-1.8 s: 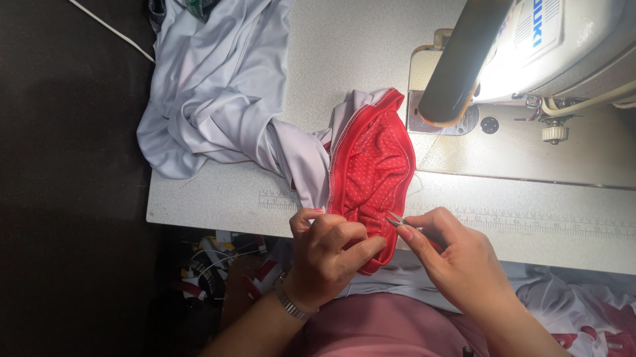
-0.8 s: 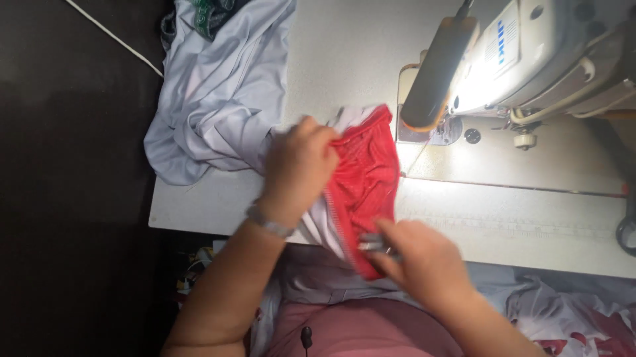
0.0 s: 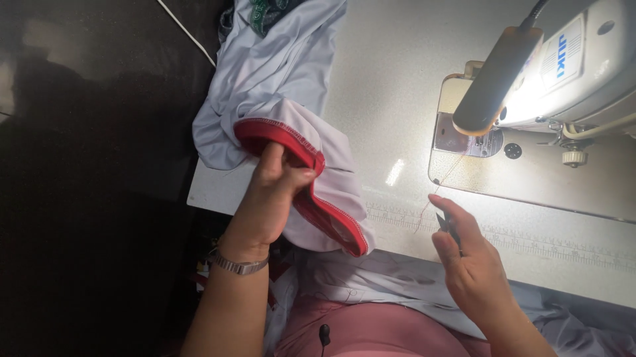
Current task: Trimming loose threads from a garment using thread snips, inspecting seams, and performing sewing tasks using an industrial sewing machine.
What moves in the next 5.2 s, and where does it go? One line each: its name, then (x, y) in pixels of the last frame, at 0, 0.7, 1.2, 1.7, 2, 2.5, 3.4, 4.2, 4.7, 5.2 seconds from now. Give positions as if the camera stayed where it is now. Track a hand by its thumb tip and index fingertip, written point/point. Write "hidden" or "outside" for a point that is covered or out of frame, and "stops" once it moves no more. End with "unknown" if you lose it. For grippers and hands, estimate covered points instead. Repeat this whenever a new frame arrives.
white garment with red collar: (303, 174) (335, 190) (334, 188) (333, 190) (336, 192) (345, 196) stops
black thread snips: (448, 228) (422, 216) (426, 217) (439, 214) (464, 214) (445, 219) (437, 218) (437, 215) stops
left hand: (310, 170)/(308, 159) (390, 200)/(384, 180) (387, 199)/(386, 176) (394, 200)/(385, 173) (406, 201)/(391, 173) (410, 198)/(390, 198) (410, 199)/(388, 199) (407, 198)/(382, 201) (409, 200)/(375, 205) (410, 201)/(379, 206)
right hand: (441, 233)/(434, 201) (426, 228)/(415, 220) (429, 231)/(424, 218) (441, 230)/(442, 208) (460, 229)/(454, 208) (440, 238)/(455, 222) (437, 234)/(447, 231) (437, 230)/(445, 226) (433, 227)/(444, 225) (433, 225)/(443, 225)

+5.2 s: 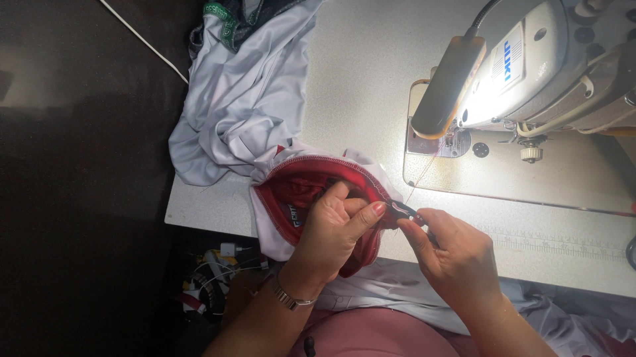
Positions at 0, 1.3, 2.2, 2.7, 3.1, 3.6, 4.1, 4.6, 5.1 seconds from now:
black thread snips: (408, 213) (415, 217) (408, 206) (409, 208) (408, 203) (407, 201) (410, 200) stops
left hand: (382, 204)/(353, 212) (377, 185)/(355, 170) (390, 184)/(387, 188) (382, 184)/(369, 166) (382, 184)/(371, 163) (381, 185)/(369, 179) (385, 186)/(374, 177) (388, 185)/(379, 173) (391, 190)/(370, 165)
right hand: (406, 227)/(416, 226) (408, 231)/(419, 219) (406, 220)/(421, 220) (406, 222)/(420, 223) (406, 215)/(420, 219) (408, 213)/(419, 217) stops

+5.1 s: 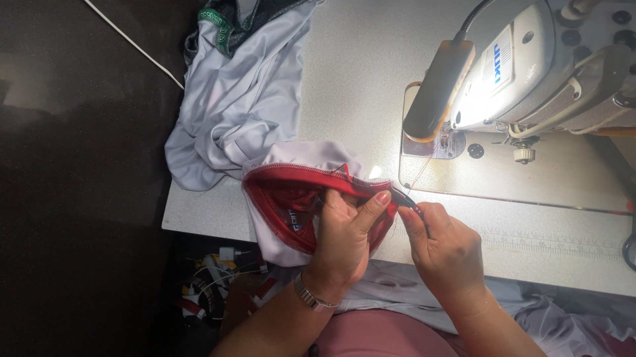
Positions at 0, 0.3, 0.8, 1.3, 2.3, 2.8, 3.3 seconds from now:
black thread snips: (408, 202) (409, 201) (410, 200) (430, 200) (446, 196) (438, 205) (418, 207)
left hand: (386, 195)/(366, 170) (389, 199)/(372, 175) (394, 194)/(385, 199) (386, 194)/(381, 180) (383, 195)/(366, 195) (396, 202)/(380, 181) (386, 196)/(372, 197)
right hand: (408, 215)/(417, 222) (408, 214)/(418, 220) (408, 215)/(417, 221) (432, 214)/(428, 211) (454, 207)/(431, 197) (416, 199)/(427, 189) (416, 221)/(426, 210)

